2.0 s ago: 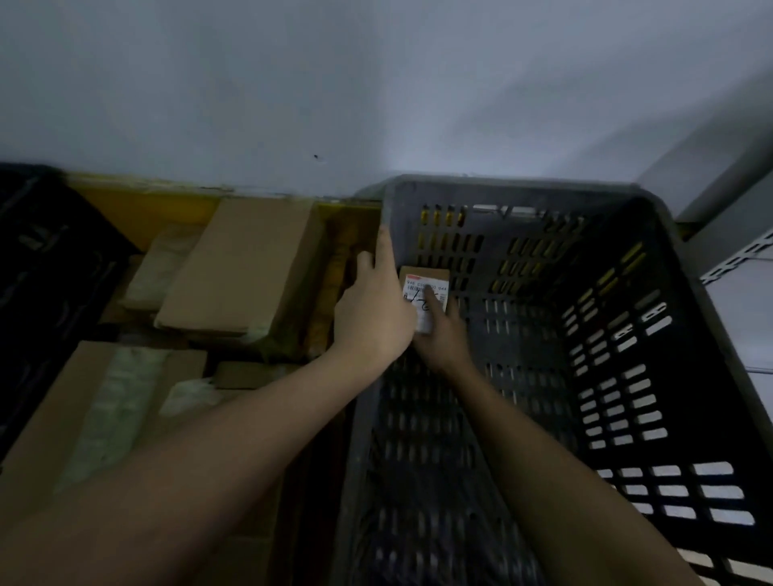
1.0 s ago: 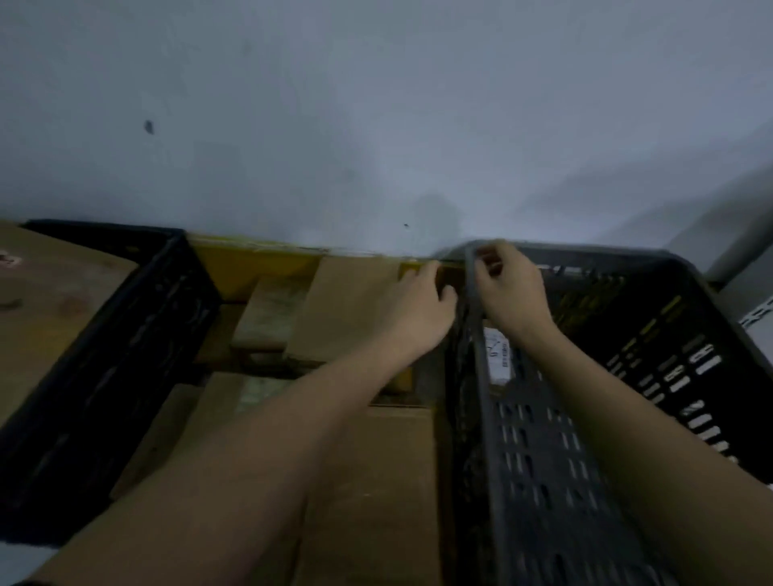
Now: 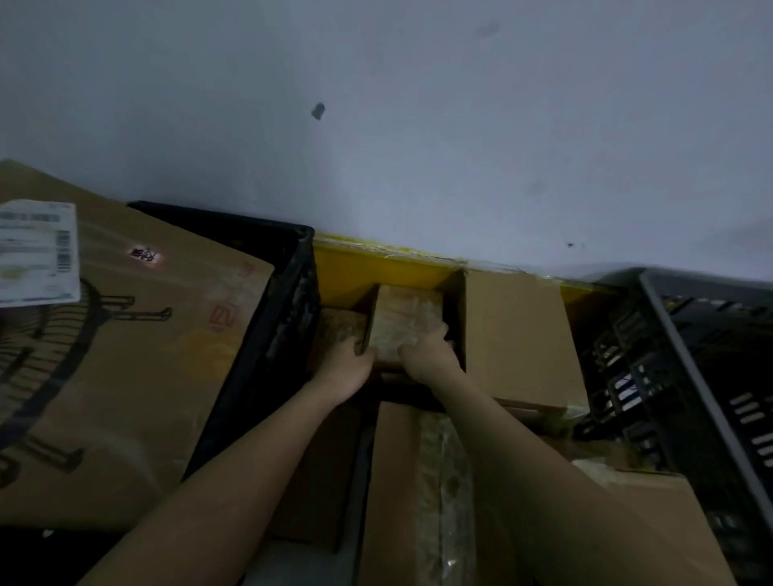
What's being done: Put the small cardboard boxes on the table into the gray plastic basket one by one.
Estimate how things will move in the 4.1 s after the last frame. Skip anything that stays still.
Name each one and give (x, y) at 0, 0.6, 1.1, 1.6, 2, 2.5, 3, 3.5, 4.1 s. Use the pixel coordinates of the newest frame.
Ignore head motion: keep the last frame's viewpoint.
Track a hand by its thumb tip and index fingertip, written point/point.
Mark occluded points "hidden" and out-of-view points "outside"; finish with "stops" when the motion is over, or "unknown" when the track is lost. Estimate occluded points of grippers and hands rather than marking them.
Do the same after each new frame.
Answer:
tape-wrapped box with yellowish label: (405, 324) (384, 308) (386, 279) (341, 276) (410, 256) (574, 253) outside outside (733, 420)
left hand: (378, 340)/(364, 334) (344, 287)/(346, 302) (351, 268)/(334, 265) (352, 230)/(350, 262) (355, 229)/(378, 230) (481, 232)/(428, 202) (726, 323)/(663, 290) (722, 414)/(690, 339) (719, 407)/(695, 335)
right hand: (407, 345)/(445, 325) (410, 290)/(431, 279) (388, 304)/(447, 269) (338, 369)/(339, 289) (452, 306)/(486, 261) (601, 307)/(621, 268) outside outside (707, 438)/(733, 408)

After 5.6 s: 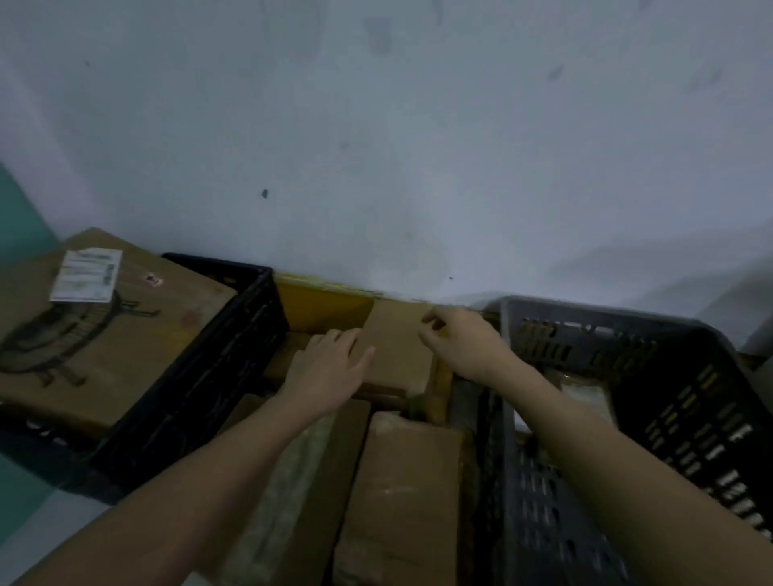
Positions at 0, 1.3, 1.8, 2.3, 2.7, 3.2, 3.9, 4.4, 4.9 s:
small taped box with red sticker: (287, 355) (286, 355) (290, 348) (294, 354) (288, 371) (280, 336) (297, 316) (464, 315) (563, 325)
left hand: (374, 347)/(360, 326) (275, 374)/(259, 363) (284, 369)/(269, 357) (260, 337)/(265, 318) (245, 344)/(252, 312) (228, 326)/(240, 303) (277, 298)/(314, 309) (426, 300)/(418, 286) (539, 336)/(499, 302)
right hand: (416, 324)/(420, 315) (294, 351)/(314, 332) (303, 350)/(317, 330) (285, 356)/(305, 344) (277, 369)/(296, 342) (262, 336)/(304, 311) (321, 288)/(327, 296) (494, 326)/(478, 322) (534, 370)/(575, 314)

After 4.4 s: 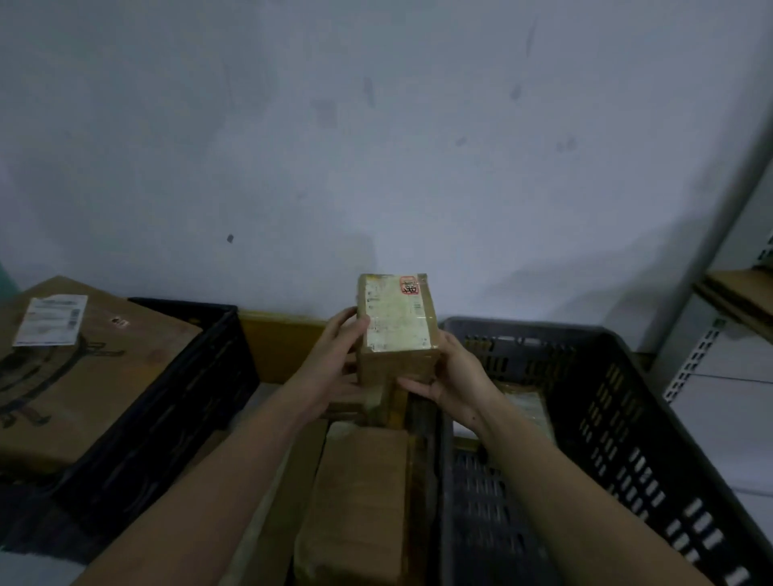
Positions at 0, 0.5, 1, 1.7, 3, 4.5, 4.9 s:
small taped box with red sticker: (397, 326) (465, 328) (562, 379) (579, 404) (571, 423) (559, 425) (559, 425)
left hand: (367, 316)/(363, 308) (460, 340)/(430, 317) (520, 406)/(517, 382) (510, 479)/(513, 428) (483, 366)/(461, 335) (274, 385)/(270, 374) (242, 393)/(244, 383)
right hand: (426, 336)/(414, 334) (455, 366)/(486, 321) (544, 397)/(585, 371) (556, 425)/(585, 401) (557, 431)/(568, 425) (315, 378)/(324, 372) (289, 366)/(297, 360)

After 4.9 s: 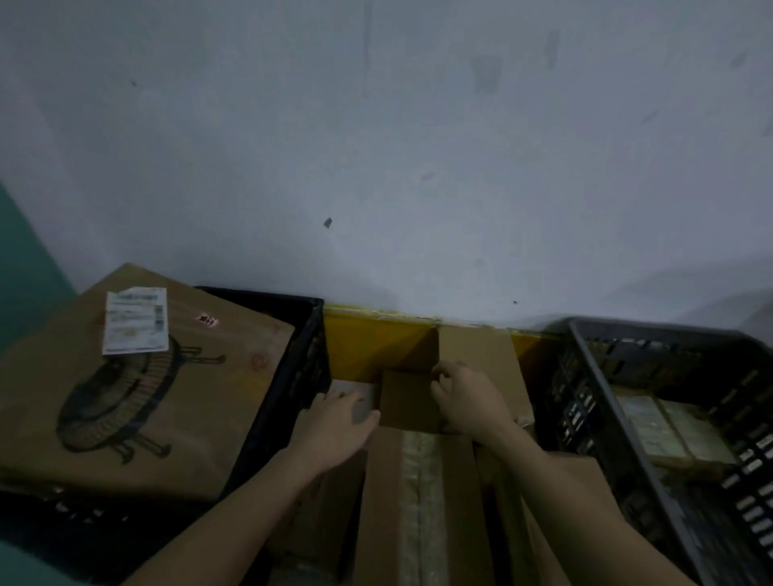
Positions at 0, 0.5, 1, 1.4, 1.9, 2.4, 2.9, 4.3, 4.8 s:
cardboard box with blue-and-white label: (486, 369) (479, 375) (481, 371) (462, 330) (458, 291) (436, 277) (417, 293) outside (664, 534)
left hand: (380, 409)/(365, 392) (449, 398)/(436, 391) (454, 362)/(443, 351) (439, 339)/(419, 336) (416, 329)/(397, 307) (426, 278)/(384, 267) (398, 290)/(376, 261) (699, 481)/(662, 416) (661, 512)/(629, 424)
right hand: (431, 378)/(430, 368) (519, 395)/(528, 416) (524, 369)/(523, 362) (511, 343)/(512, 330) (499, 330)/(504, 321) (440, 357)/(446, 314) (481, 326)/(489, 300) outside (697, 567)/(693, 563)

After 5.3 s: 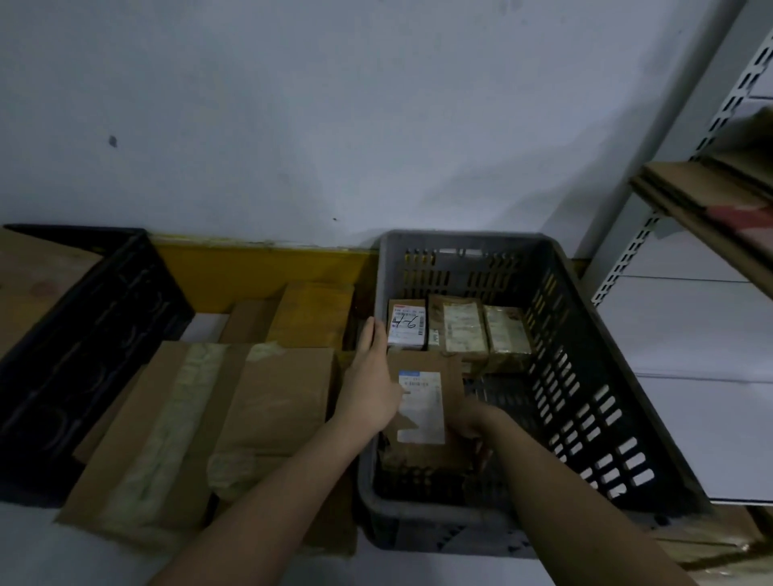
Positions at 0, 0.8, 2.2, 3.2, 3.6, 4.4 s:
cardboard box with yellow tape strip: (275, 413) (275, 413) (230, 338) (133, 301) (108, 318) (423, 319)
left hand: (387, 386)/(376, 318) (310, 325)/(302, 304) (192, 319)/(190, 293) (109, 295)/(146, 283) (74, 323)/(129, 303) (337, 333)/(339, 310)
right hand: (453, 421)/(458, 408) (374, 323)/(373, 318) (265, 329)/(277, 325) (214, 302)/(234, 279) (178, 318)/(206, 289) (479, 334)/(482, 315)

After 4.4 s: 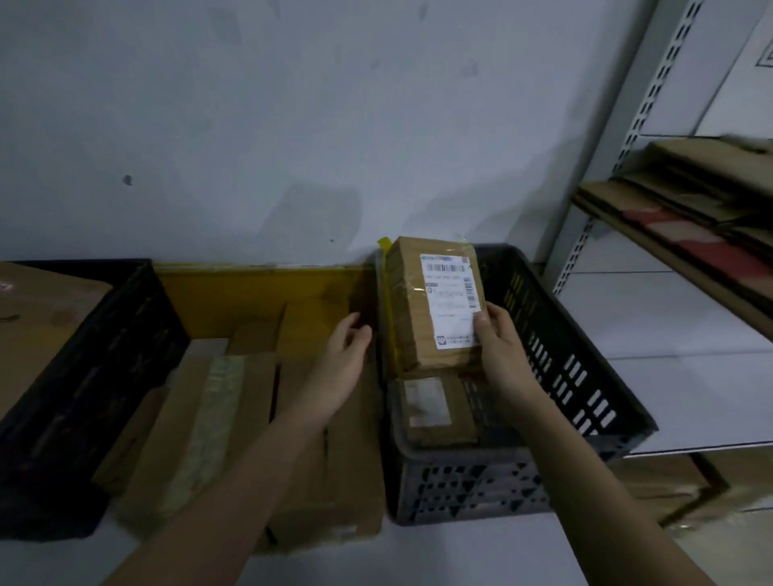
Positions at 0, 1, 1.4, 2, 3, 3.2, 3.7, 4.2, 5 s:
cardboard box with yellow tape strip: (435, 304) (498, 394) (490, 389) (496, 390) (467, 349) stops
small flat brown cardboard box: (254, 338) (254, 338) (254, 338) (254, 338) (254, 338) (254, 338) (246, 346) (229, 318) (210, 235)
left hand: (367, 323)/(361, 308) (399, 372)/(383, 319) (398, 373)/(382, 318) (402, 371)/(386, 319) (207, 317)/(196, 316) (184, 325)/(181, 322) (223, 353)/(226, 355) (203, 323)/(202, 317) (228, 240)/(218, 245)
right hand: (479, 311)/(478, 300) (505, 400)/(510, 398) (485, 407)/(497, 367) (490, 388)/(493, 362) (276, 306)/(282, 309) (243, 312)/(253, 309) (263, 341)/(287, 326) (257, 319)/(263, 319) (223, 292)/(220, 250)

